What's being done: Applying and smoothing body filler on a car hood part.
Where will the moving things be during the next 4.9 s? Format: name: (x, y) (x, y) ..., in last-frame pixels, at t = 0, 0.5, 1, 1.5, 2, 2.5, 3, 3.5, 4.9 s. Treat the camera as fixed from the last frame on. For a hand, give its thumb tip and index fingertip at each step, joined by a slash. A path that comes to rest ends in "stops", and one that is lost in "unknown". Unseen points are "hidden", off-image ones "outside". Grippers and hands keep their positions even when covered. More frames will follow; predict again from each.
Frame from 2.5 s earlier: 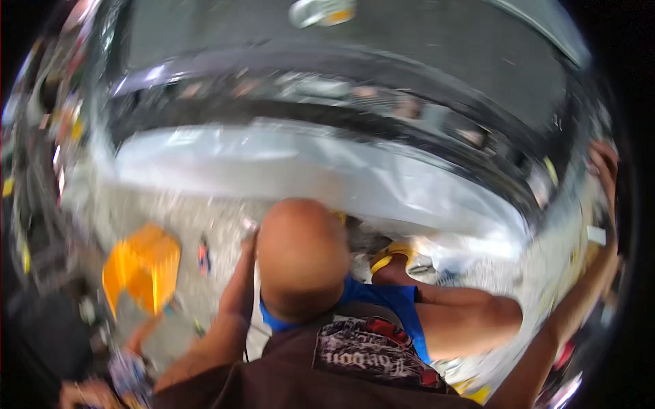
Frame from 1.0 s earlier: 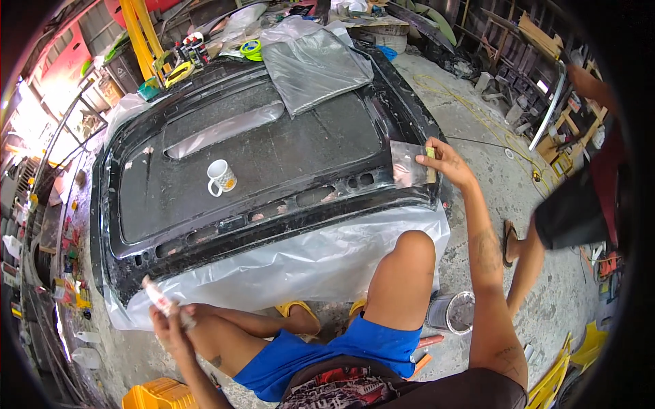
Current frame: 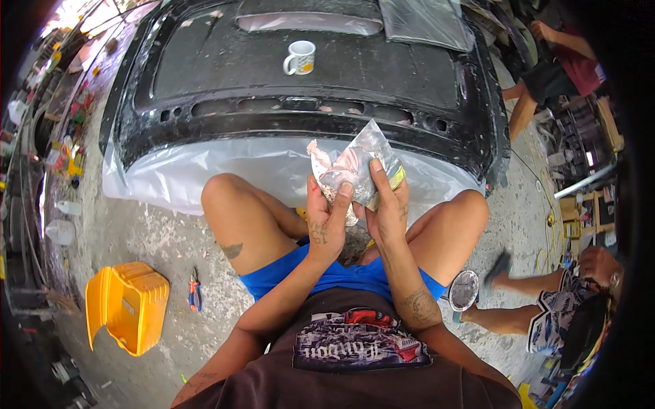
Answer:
white tube smeared with pink paste: (330, 182) (294, 183) (248, 192) (215, 208) (205, 214) (215, 227) (192, 245) (241, 284) hidden
shiny metal filler spreader with yellow-green grip: (370, 162) (337, 163) (288, 156) (259, 170) (245, 175) (230, 182) (239, 198) (228, 223) hidden
left hand: (348, 187)/(337, 167) (307, 194)/(296, 177) (256, 198)/(235, 177) (212, 227)/(199, 199) (196, 228)/(192, 211) (208, 237)/(208, 223) (185, 255)/(189, 244) (244, 286)/(232, 286) (332, 185)/(333, 180)
right hand: (379, 163)/(377, 160) (339, 164)/(342, 158) (274, 162)/(281, 144) (240, 176)/(246, 152) (221, 180)/(227, 159) (207, 186)/(209, 166) (216, 197)/(223, 176) (216, 210)/(221, 206) (388, 318)/(389, 320)

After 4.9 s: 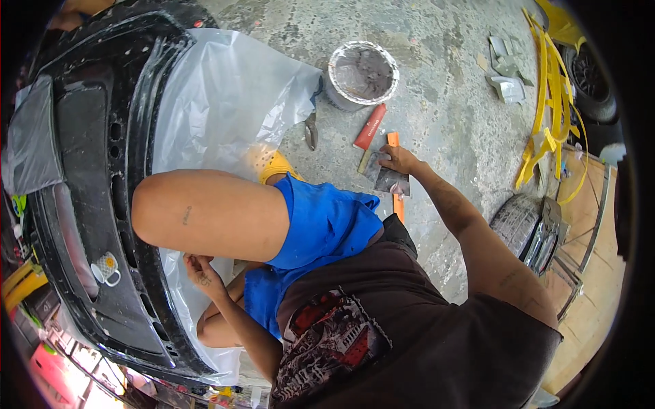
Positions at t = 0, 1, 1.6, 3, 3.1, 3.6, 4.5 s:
shiny metal filler spreader with yellow-green grip: hidden (328, 363) (262, 383) (244, 351) (244, 351) (245, 349) (252, 359)
dark metal filler spreader with olive grip: (390, 176) (242, 333) (311, 403) (258, 351) (257, 351) (256, 349) (277, 363)
left hand: (197, 252)/(194, 246) (233, 340)/(189, 304) (311, 399)/(304, 405) (266, 346)/(254, 352) (266, 346)/(254, 352) (264, 348)/(255, 353) (290, 360)/(272, 368)
right hand: (379, 159)/(384, 154) (202, 336)/(193, 308) (247, 385)/(244, 380) (238, 349)/(244, 350) (238, 349)/(244, 350) (239, 348)/(244, 349) (247, 362)/(241, 356)

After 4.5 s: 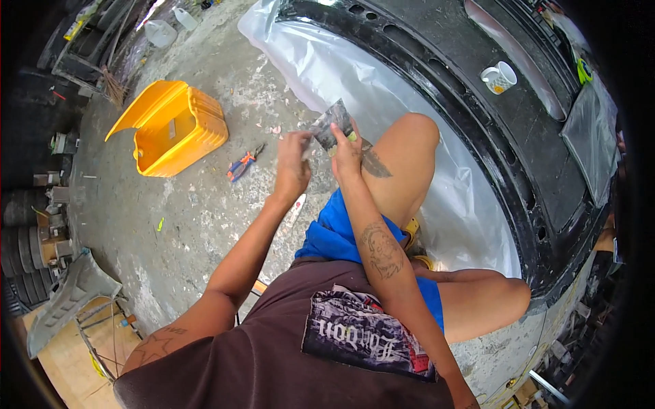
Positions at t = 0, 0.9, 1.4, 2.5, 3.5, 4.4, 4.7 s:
shiny metal filler spreader with yellow-green grip: (332, 125) (350, 120) (336, 123) (312, 150) (313, 149) (307, 151) (306, 158)
dark metal filler spreader with olive grip: (306, 146) (335, 132) (292, 111) (290, 140) (293, 141) (276, 163) (272, 160)
left hand: (297, 161)/(305, 137) (333, 143)/(337, 127) (292, 125)/(288, 105) (286, 129)/(299, 128) (295, 141)/(300, 132) (288, 148)/(266, 143) (282, 144)/(259, 144)
right hand: (337, 120)/(339, 112) (353, 119)/(345, 120) (348, 117)/(348, 108) (313, 133)/(324, 133) (313, 131)/(322, 135) (307, 134)/(312, 131) (302, 139)/(307, 136)

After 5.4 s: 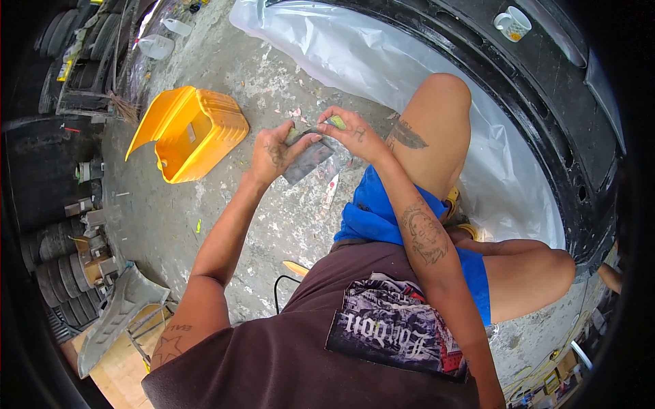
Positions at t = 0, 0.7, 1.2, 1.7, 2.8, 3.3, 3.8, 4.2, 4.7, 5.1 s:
shiny metal filler spreader with yellow-green grip: (327, 138) (326, 140) (326, 137) (331, 143) (338, 115) (337, 117) (336, 117) (331, 126) (325, 138) (326, 131)
dark metal filler spreader with olive grip: (305, 156) (311, 170) (297, 168) (300, 154) (297, 131) (300, 132) (300, 151) (269, 121) (298, 127) (304, 151)
left hand: (314, 138)/(293, 140) (319, 154)/(299, 152) (299, 147)/(279, 148) (306, 130)/(282, 135) (288, 131)/(280, 125) (301, 139)/(284, 123) (303, 162)/(299, 142) (256, 109)/(265, 111) (280, 103)/(296, 117) (288, 125)/(288, 136)
right hand: (318, 126)/(322, 122) (321, 122)/(325, 118) (322, 118)/(326, 118) (324, 118)/(328, 119) (336, 102)/(351, 96) (336, 103)/(352, 98) (333, 102)/(352, 98) (327, 110)/(343, 105) (321, 123)/(334, 117) (326, 114)/(338, 109)

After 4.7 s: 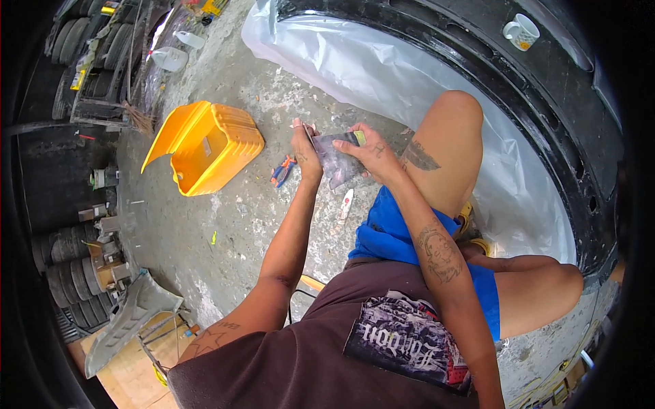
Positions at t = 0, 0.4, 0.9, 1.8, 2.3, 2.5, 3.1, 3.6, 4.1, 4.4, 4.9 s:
shiny metal filler spreader with yellow-green grip: (339, 157) (340, 151) (344, 153) (391, 139) (371, 126) (376, 118) (373, 111) (421, 151) (452, 320) (443, 312) (431, 299)
dark metal filler spreader with olive grip: (312, 145) (318, 168) (314, 164) (348, 113) (293, 103) (311, 126) (317, 157) (331, 209) (337, 95) (412, 65) (521, 141)
left hand: (293, 121)/(310, 135) (303, 143)/(302, 153) (316, 143)/(293, 146) (320, 90)/(321, 111) (280, 111)/(277, 111) (294, 133)/(285, 124) (316, 160)/(311, 147) (333, 198)/(329, 197) (324, 87)/(319, 72) (414, 47)/(407, 39) (538, 133)/(526, 119)
right hand: (335, 143)/(347, 136) (339, 133)/(351, 128) (348, 125)/(355, 127) (367, 138)/(365, 147) (394, 100)/(382, 116) (392, 92)/(389, 106) (384, 84)/(404, 106) (428, 115)/(425, 121) (469, 316)/(465, 319) (464, 321)/(457, 315) (452, 303)/(438, 303)

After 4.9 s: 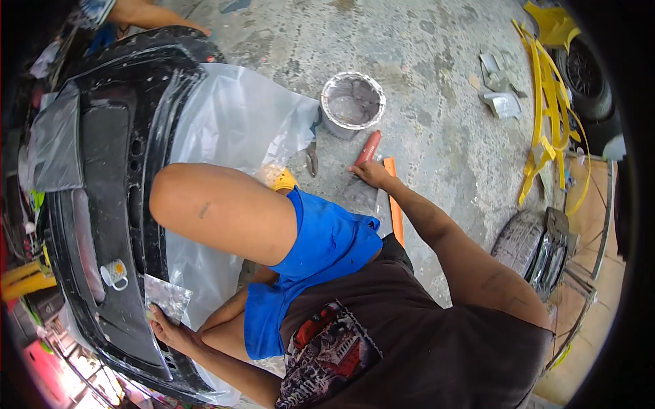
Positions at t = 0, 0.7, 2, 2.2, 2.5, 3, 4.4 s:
shiny metal filler spreader with yellow-green grip: (360, 191) (359, 185) (311, 196) (242, 200) (179, 132) (128, 86) (128, 105)
dark metal filler spreader with olive grip: (166, 301) (180, 198) (225, 369) (222, 376) (218, 385) (101, 133) (129, 139)
left hand: (152, 309)/(154, 304) (178, 211)/(182, 215) (236, 367)/(226, 367) (287, 335)/(282, 330) (219, 391)/(216, 390) (139, 129)/(127, 124) (191, 279)/(188, 275)
right hand: (349, 167)/(362, 175) (371, 187)/(376, 171) (345, 166)/(358, 170) (294, 109)/(306, 111) (230, 56)/(240, 61) (162, 72)/(163, 58) (375, 114)/(365, 106)

